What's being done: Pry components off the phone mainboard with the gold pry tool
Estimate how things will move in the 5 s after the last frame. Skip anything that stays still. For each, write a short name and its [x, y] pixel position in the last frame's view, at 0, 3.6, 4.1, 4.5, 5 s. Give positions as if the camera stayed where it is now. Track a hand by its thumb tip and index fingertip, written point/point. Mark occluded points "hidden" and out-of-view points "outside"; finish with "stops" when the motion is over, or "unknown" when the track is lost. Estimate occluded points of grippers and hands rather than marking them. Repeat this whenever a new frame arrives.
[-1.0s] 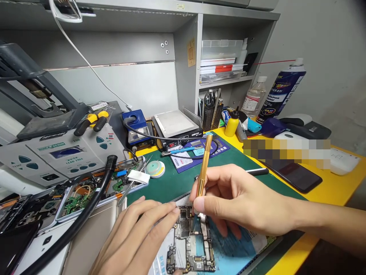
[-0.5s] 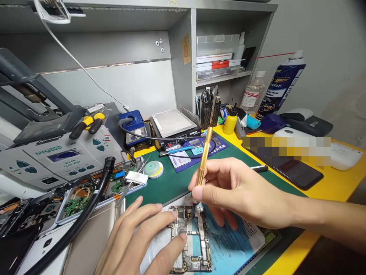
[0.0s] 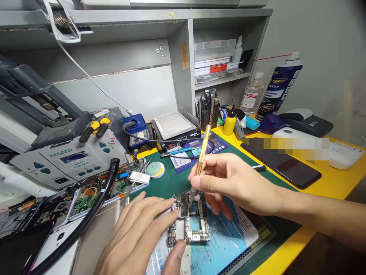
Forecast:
gold pry tool: [201, 158] hidden [207, 151] [223, 126] [225, 127]
phone mainboard: [188, 219] hidden [204, 205] [204, 205] [199, 201]

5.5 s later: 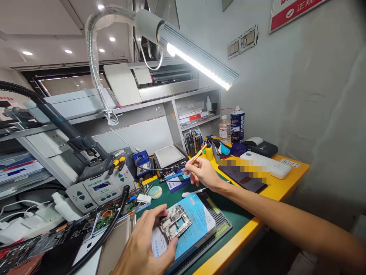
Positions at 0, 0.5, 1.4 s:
gold pry tool: [195, 157] [195, 173] [197, 245]
phone mainboard: [175, 222] [173, 227] [168, 265]
left hand: [169, 235]/[165, 207] [170, 229]/[168, 213] outside
right hand: [183, 164]/[182, 166] [182, 185]/[181, 187] outside

